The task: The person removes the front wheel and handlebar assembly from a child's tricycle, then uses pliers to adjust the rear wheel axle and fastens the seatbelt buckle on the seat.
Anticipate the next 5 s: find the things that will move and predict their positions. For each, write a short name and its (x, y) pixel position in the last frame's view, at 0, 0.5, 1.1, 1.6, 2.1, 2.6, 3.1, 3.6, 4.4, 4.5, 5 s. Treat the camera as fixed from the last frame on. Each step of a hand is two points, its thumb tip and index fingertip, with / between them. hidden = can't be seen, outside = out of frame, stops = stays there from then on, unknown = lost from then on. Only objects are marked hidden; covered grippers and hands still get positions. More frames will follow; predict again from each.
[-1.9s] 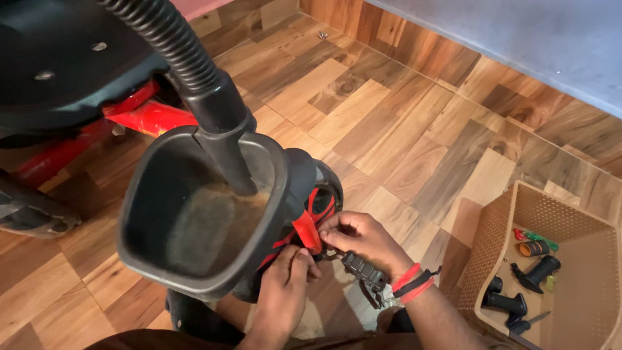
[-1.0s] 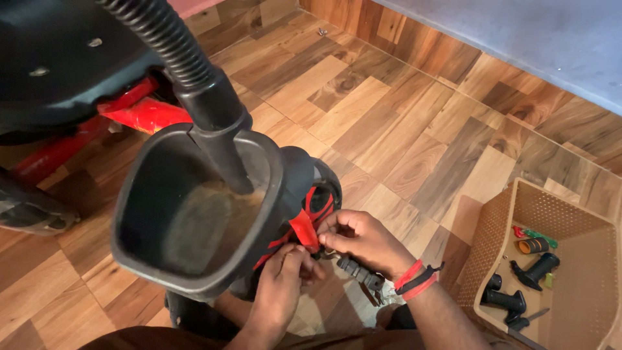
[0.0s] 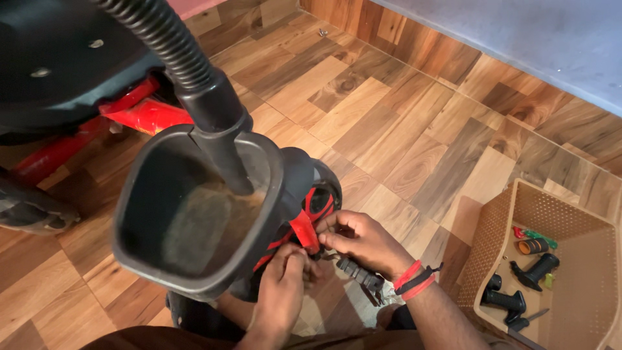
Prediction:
small metal bolt: hidden (303, 251) (304, 251) (303, 251) (303, 251) (303, 250) (308, 249) (308, 248) (320, 247) stops
left hand: (297, 254)/(311, 260) (294, 252)/(302, 269) (295, 251)/(305, 268) (296, 253)/(297, 269) (296, 255)/(298, 270) (295, 256)/(294, 271) (300, 257)/(303, 272) (297, 257)/(295, 276) (320, 259)/(324, 267) (323, 260)/(324, 263) (325, 263)/(322, 261)
right hand: (324, 238)/(320, 236) (324, 235)/(319, 233) (325, 234)/(320, 233) (325, 233)/(321, 229) (327, 232)/(322, 232) (328, 230)/(324, 229) (337, 225)/(332, 222) (337, 235)/(327, 237) (328, 239)/(329, 238) (327, 241)/(330, 240) (327, 241)/(324, 240)

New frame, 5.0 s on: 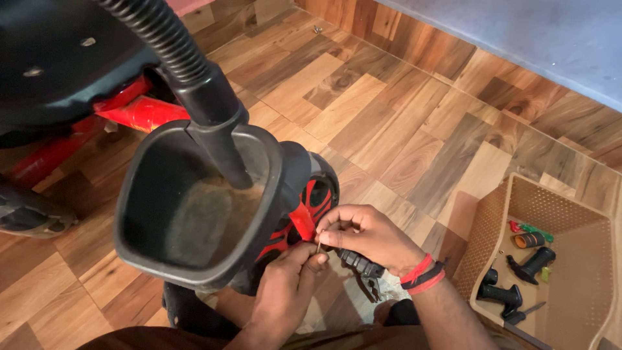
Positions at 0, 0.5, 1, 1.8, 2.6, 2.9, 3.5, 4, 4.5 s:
small metal bolt: (319, 244) (329, 230) (402, 235) hidden hidden hidden hidden hidden (353, 267)
left hand: (322, 258)/(319, 256) (326, 258)/(329, 237) (394, 251)/(396, 237) (590, 254)/(590, 242) (522, 276)/(518, 258) (521, 274)/(514, 253) (542, 248)/(531, 236) (521, 261)/(523, 248) (353, 279)/(354, 269)
right hand: (324, 237)/(321, 235) (345, 219)/(336, 217) (414, 241)/(407, 227) (596, 235)/(584, 221) (523, 250)/(524, 244) (512, 254)/(510, 249) (523, 246)/(522, 238) (530, 258)/(511, 245) (367, 273)/(353, 260)

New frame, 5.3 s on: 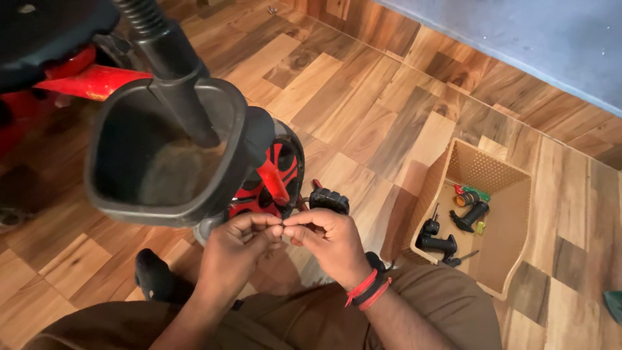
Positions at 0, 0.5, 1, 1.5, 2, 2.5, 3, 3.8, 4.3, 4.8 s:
right hand: (291, 230)/(288, 222) (293, 227)/(287, 209) (295, 220)/(291, 216) (294, 223)/(292, 219) (295, 225)/(292, 218) (293, 226)/(291, 216) (291, 225)/(289, 219) (290, 229)/(290, 217) stops

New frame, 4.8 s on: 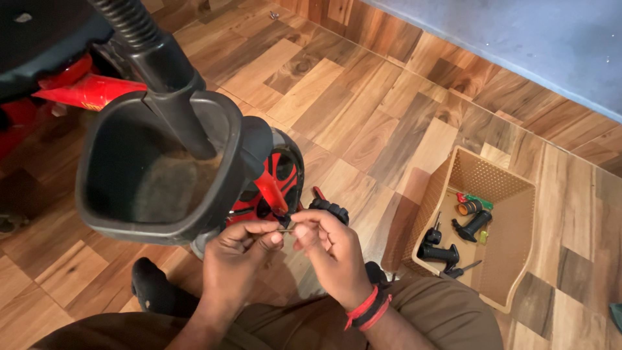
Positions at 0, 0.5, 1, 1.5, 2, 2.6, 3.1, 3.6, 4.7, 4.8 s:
small metal bolt: (285, 231) (287, 232) (289, 231) (288, 234) (360, 226) (438, 198) (498, 176) (492, 176) (472, 210) (476, 205)
left hand: (277, 236)/(276, 225) (279, 237)/(277, 227) (283, 235)/(281, 225) (278, 241)/(277, 230) (344, 233)/(346, 220) (480, 179)/(476, 174) (497, 172)/(516, 181) (490, 164)/(497, 176) (491, 225)/(463, 209) (497, 219)/(469, 210)
right hand: (301, 232)/(295, 223) (296, 237)/(294, 225) (303, 229)/(295, 224) (303, 241)/(300, 230) (364, 233)/(357, 217) (489, 191)/(464, 200) (507, 188)/(480, 200) (502, 187)/(476, 201) (456, 209)/(450, 214) (458, 208)/(452, 212)

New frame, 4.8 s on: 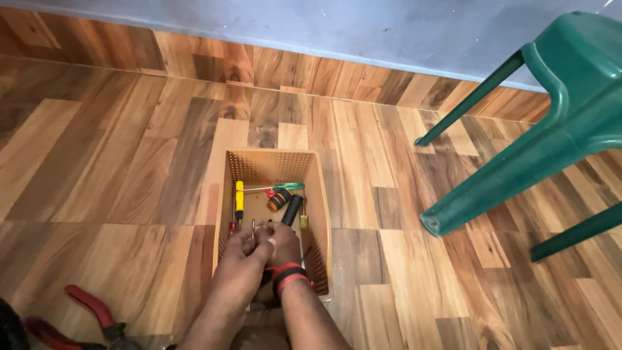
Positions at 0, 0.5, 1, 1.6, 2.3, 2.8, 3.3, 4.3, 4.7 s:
red-handled pliers: (95, 331) (95, 331) (95, 331) (95, 331) (141, 258) outside hidden outside outside
left hand: (271, 237)/(256, 231) (273, 239)/(250, 218) (188, 273)/(167, 253) (120, 306)/(117, 304) (147, 280)/(129, 273) outside/(89, 345) outside outside outside
right hand: (258, 226)/(261, 228) (251, 225)/(254, 212) (159, 264)/(159, 245) (138, 302)/(156, 276) (143, 256)/(150, 251) (140, 291)/(118, 297) outside outside outside

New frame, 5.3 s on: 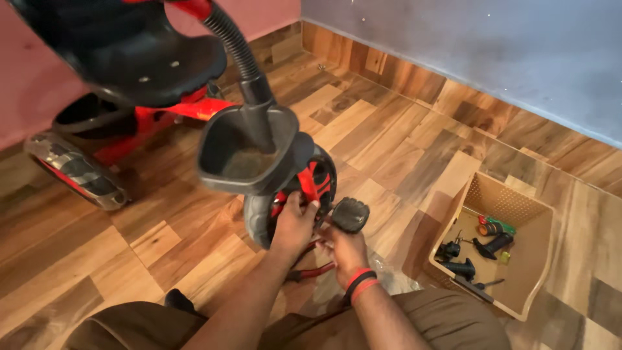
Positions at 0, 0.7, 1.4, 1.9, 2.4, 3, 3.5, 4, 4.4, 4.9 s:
red and black child's tricycle: (228, 115) (172, 118) (173, 120) (174, 125) (184, 123) (175, 122) (193, 117) (209, 121) (226, 129) (211, 123)
left hand: (315, 204)/(305, 195) (273, 224)/(249, 218) (269, 237)/(248, 226) (266, 246)/(242, 242) (277, 241)/(257, 234) (217, 242)/(219, 238) (215, 209)/(202, 206) (270, 241)/(248, 222) (275, 267)/(283, 229) (237, 187)/(235, 182)
right hand: (327, 227)/(329, 212) (300, 238)/(293, 217) (300, 215)/(300, 181) (290, 208)/(281, 174) (312, 210)/(315, 164) (289, 210)/(286, 181) (295, 214)/(297, 199) (312, 205)/(323, 187) (281, 239)/(314, 190) (276, 244)/(306, 195)

